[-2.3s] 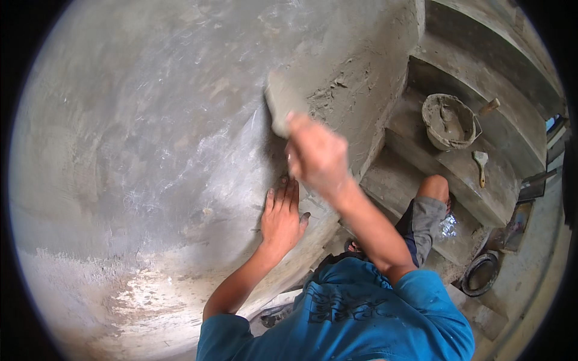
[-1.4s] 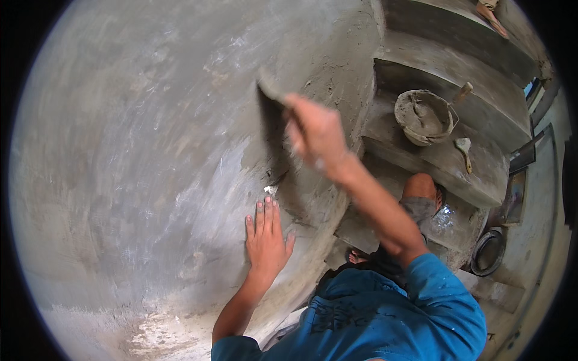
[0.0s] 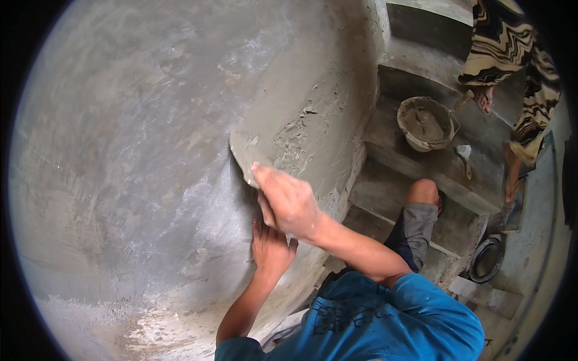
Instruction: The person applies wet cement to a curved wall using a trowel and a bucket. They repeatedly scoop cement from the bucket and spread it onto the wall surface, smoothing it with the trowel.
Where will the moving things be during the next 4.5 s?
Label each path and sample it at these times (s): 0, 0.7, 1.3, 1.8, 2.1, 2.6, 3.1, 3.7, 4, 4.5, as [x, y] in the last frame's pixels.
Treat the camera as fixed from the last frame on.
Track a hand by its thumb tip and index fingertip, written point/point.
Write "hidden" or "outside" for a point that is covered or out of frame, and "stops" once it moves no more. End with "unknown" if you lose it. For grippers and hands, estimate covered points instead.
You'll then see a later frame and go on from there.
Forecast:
flat cement-covered plastering scraper: [246, 155] [297, 81] [256, 133] [274, 158] [334, 49] [345, 32] [324, 38] [287, 77] [305, 73] [229, 206]
left hand: [295, 240]/[279, 211] [289, 248]/[270, 219] [292, 250]/[275, 222] [286, 239]/[263, 212] [281, 237]/[262, 209] [281, 237]/[260, 210] [288, 233]/[266, 203] [280, 225]/[266, 194] [279, 228]/[264, 197] [286, 232]/[268, 205]
right hand: [267, 186]/[259, 164] [303, 132]/[300, 111] [290, 163]/[285, 137] [301, 177]/[298, 159] [341, 62]/[341, 52] [353, 44]/[353, 31] [323, 64]/[324, 47] [297, 109]/[293, 92] [318, 93]/[319, 76] [258, 220]/[245, 203]

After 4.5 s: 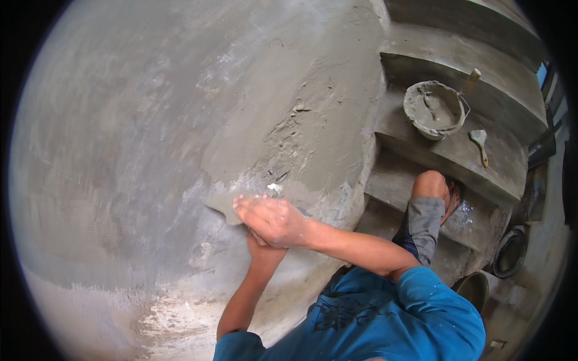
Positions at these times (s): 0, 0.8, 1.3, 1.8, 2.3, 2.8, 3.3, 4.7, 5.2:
flat cement-covered plastering scraper: [224, 205] [225, 192] [299, 198] [457, 161] [426, 74] outside outside [339, 11] [351, 0]
left hand: [291, 228]/[271, 202] [304, 232]/[286, 207] [313, 248]/[295, 224] [357, 251]/[339, 234] [337, 212]/[313, 202] [312, 180]/[290, 161] outside outside outside
right hand: [252, 217]/[237, 201] [255, 208]/[240, 192] [315, 213]/[315, 204] [468, 168]/[466, 165] [435, 72]/[438, 74] outside outside [348, 19]/[343, 7] [358, 7]/[355, 1]

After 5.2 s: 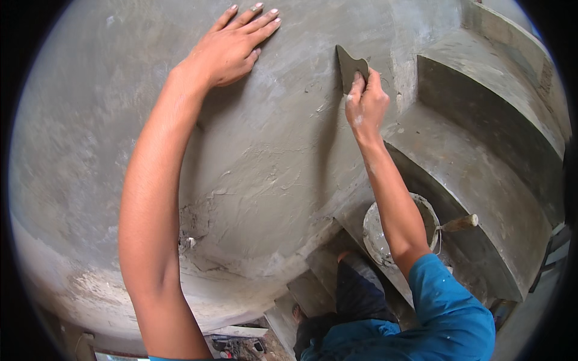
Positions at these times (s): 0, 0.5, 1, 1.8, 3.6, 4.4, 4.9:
flat cement-covered plastering scraper: [350, 69] [332, 90] [267, 137] [322, 103] [410, 296] [436, 256] [442, 286]
left hand: [250, 46]/[279, 19] [249, 58]/[274, 34] [235, 63]/[262, 36] [230, 65]/[255, 36] unknown
right hand: [355, 81]/[356, 72] [339, 102]/[343, 86] [285, 149]/[283, 133] [345, 97]/[339, 97] [418, 313]/[416, 300] [448, 263]/[448, 260] [453, 287]/[451, 286]

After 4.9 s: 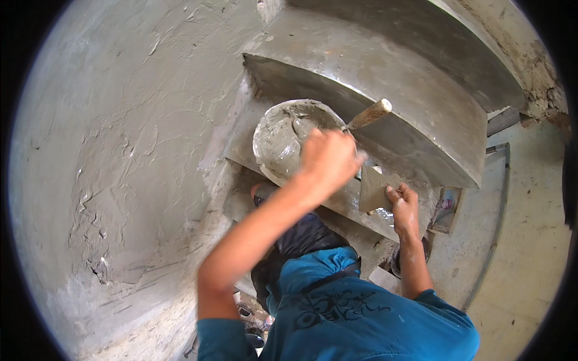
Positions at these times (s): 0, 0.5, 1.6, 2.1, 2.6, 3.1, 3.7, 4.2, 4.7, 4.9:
flat cement-covered plastering scraper: [377, 190] [366, 190] [356, 185] [389, 175] [298, 148] [274, 55] [267, 41] [263, 46] [238, 3] outside
left hand: [356, 156]/[337, 146] [357, 153]/[350, 147] [296, 151]/[283, 152] [226, 179]/[216, 174] unknown
right hand: [390, 188]/[387, 188] [380, 186]/[375, 184] [368, 178]/[365, 179] [403, 171]/[404, 170] [312, 143]/[319, 142] [286, 56]/[292, 58] [271, 35]/[276, 38] [268, 40]/[273, 43] outside/[249, 0] outside

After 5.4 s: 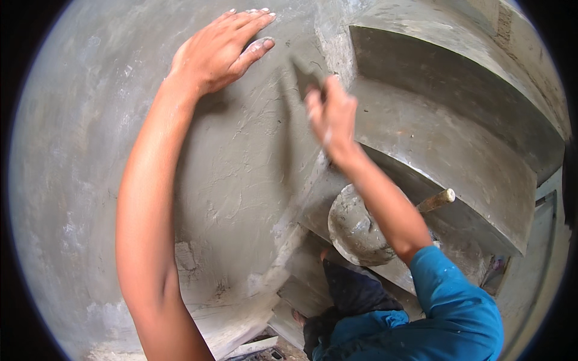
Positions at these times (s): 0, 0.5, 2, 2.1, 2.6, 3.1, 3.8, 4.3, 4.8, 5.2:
flat cement-covered plastering scraper: [307, 79] [231, 138] [296, 126] [309, 118] [259, 190] [224, 209] [294, 207] [185, 246] [210, 250] [219, 281]
left hand: [269, 45]/[268, 15] [268, 50]/[270, 20] [185, 173]/[182, 136] [188, 177]/[182, 137] [186, 194]/[185, 153] [179, 199]/[185, 149] [183, 192]/[191, 149] [181, 188]/[193, 145] [186, 198]/[193, 156] [134, 324]/[119, 303]
right hand: [310, 93]/[316, 92] [255, 163]/[247, 145] [303, 134]/[307, 129] [313, 127]/[318, 123] [262, 203]/[266, 198] [232, 233]/[232, 217] [287, 209]/[294, 211] [185, 254]/[190, 251] [211, 266]/[215, 255] [219, 292]/[226, 287]

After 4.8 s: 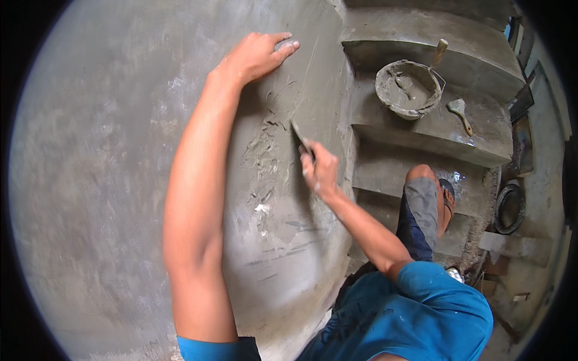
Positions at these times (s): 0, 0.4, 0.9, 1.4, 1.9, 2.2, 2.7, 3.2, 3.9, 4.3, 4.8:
flat cement-covered plastering scraper: [301, 138] [319, 163] [262, 214] [286, 216] [357, 90] [355, 66] [345, 59] [336, 91] [346, 106] [326, 168] [348, 154]
left hand: [298, 46]/[286, 37] [257, 201]/[235, 171] [255, 254]/[237, 239] [265, 244]/[250, 232] [304, 238]/[299, 221] [337, 187]/[335, 161] [339, 60]/[345, 49] [317, 79]/[320, 68] [313, 102]/[319, 91] [316, 119]/[322, 106] [317, 127]/[325, 114]
right hand: [305, 155]/[306, 142] [323, 174]/[326, 169] [277, 235]/[271, 218] [298, 230]/[295, 218] [359, 94]/[361, 95] [358, 73]/[360, 68] [348, 68]/[350, 62] [342, 104]/[342, 93] [351, 119]/[351, 109] [336, 180]/[333, 167] [354, 168]/[354, 156]

